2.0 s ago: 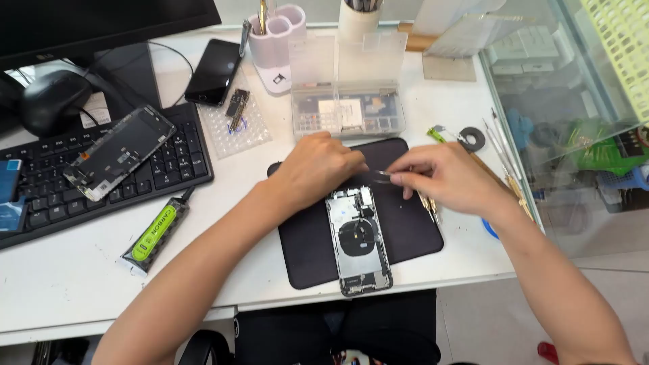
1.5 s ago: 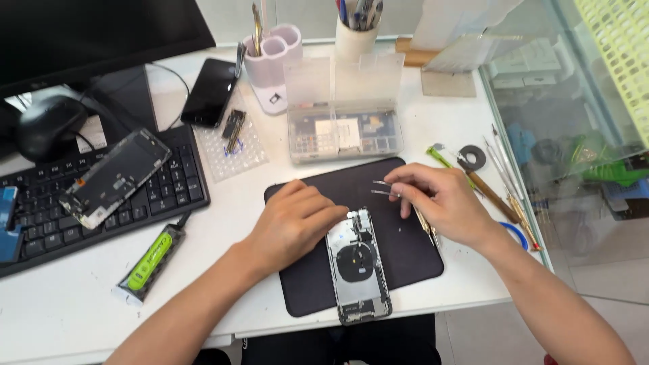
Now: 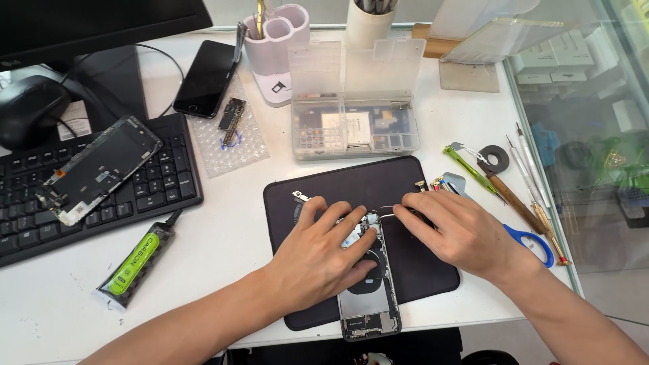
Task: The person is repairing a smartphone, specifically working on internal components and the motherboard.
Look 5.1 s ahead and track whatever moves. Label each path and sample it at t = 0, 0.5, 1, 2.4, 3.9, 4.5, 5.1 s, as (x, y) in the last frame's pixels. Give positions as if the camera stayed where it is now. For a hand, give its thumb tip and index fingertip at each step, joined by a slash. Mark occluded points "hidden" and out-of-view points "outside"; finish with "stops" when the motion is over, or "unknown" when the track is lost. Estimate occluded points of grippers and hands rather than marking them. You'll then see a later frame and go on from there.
curved metal tweezers: (398, 211) (392, 211) (388, 216) (388, 213) (412, 231) (402, 235) (401, 246)
left hand: (369, 268)/(368, 231) (370, 271)/(369, 233) (369, 272)/(368, 233) (369, 277)/(367, 233) (369, 274)/(370, 248) stops
right hand: (419, 224)/(403, 208) (418, 223)/(396, 207) (419, 225)/(395, 206) (415, 221)/(393, 207) (419, 248)/(402, 238) (420, 259)/(401, 234) (417, 271)/(400, 241)

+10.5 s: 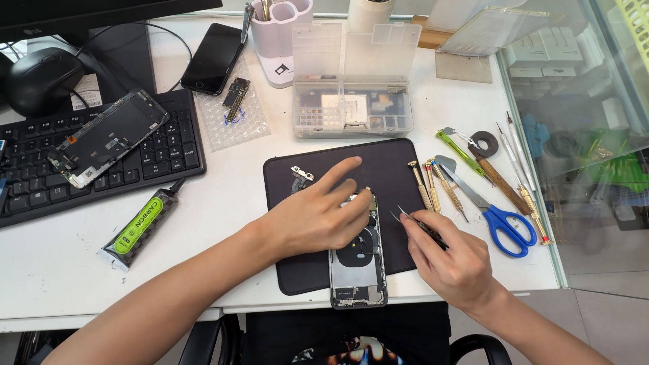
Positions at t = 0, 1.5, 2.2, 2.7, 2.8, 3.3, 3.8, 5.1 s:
curved metal tweezers: (424, 229) (428, 204) (442, 196) (437, 192) (435, 191) (428, 190) (428, 190) hidden
dual rear camera module: (367, 201) (350, 159) stops
left hand: (349, 212)/(359, 205) (336, 152)/(332, 155) (341, 241)/(356, 204) (330, 266)/(356, 198) (332, 269)/(358, 197) (331, 269)/(359, 200) (331, 269)/(357, 199) (285, 177)/(284, 171)
right hand: (415, 236)/(406, 216) (424, 222)/(416, 199) (444, 207)/(433, 185) (432, 212)/(426, 190) (432, 212)/(426, 191) (380, 220)/(374, 209) (378, 222)/(372, 210) (383, 224)/(374, 209)

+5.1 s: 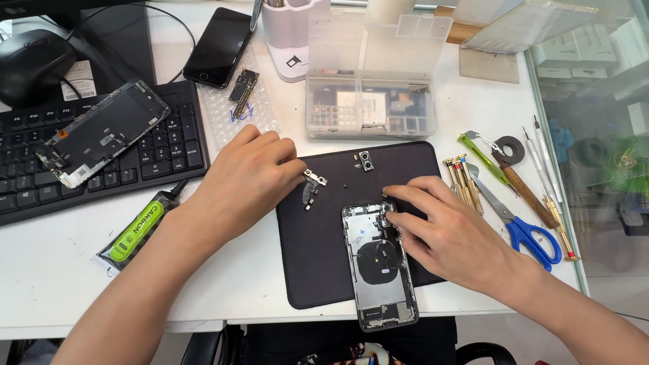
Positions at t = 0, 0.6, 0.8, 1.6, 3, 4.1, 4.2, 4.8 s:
front camera assembly with flex cables: (314, 179) (313, 180) (313, 180) (312, 185) (313, 211) hidden hidden (364, 210)
left hand: (298, 182)/(297, 175) (300, 180)/(302, 168) (299, 180)/(300, 170) (292, 186)/(287, 180) (292, 205)/(289, 207) (354, 210)/(349, 208) (354, 211)/(350, 207) (353, 224)/(344, 215)

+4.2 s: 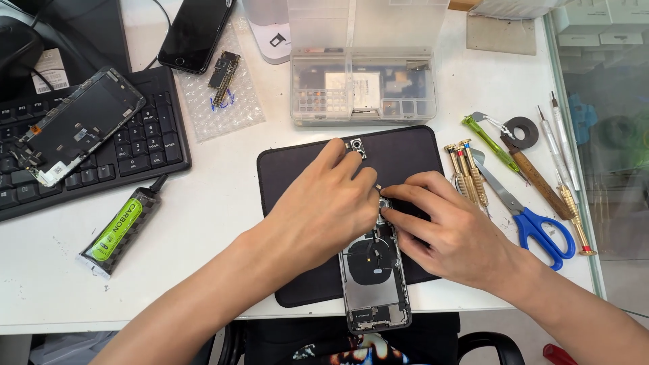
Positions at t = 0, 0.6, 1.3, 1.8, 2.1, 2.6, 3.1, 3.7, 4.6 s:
left hand: (351, 208)/(346, 204) (349, 222)/(340, 212) (347, 217)/(343, 212) (345, 213)/(340, 211) (346, 214)/(340, 211) (344, 211)/(336, 205) (342, 213)/(337, 204) (342, 214)/(338, 205) (348, 246)/(357, 221)

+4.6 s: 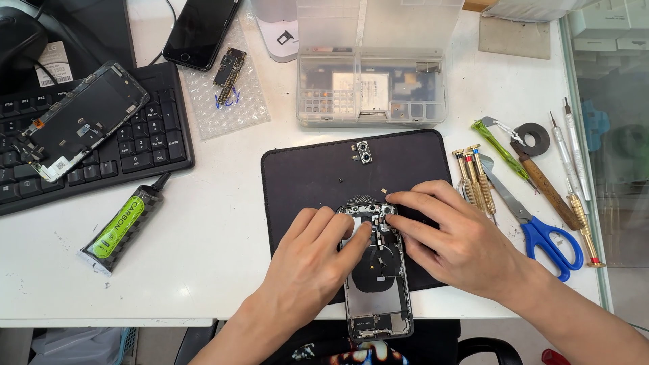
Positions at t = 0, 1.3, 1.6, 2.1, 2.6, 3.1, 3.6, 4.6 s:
left hand: (353, 248)/(364, 224) (352, 243)/(364, 218) (356, 239)/(362, 215) (354, 242)/(362, 213) (352, 241)/(362, 213) (361, 242)/(364, 213) (322, 266)/(320, 248) (356, 349)/(339, 253)
right hand: (406, 238)/(392, 219) (407, 238)/(392, 219) (406, 238)/(391, 219) (408, 239)/(391, 218) (407, 241)/(391, 220) (407, 240)/(391, 219) (409, 232)/(394, 216) (428, 221)/(429, 212)

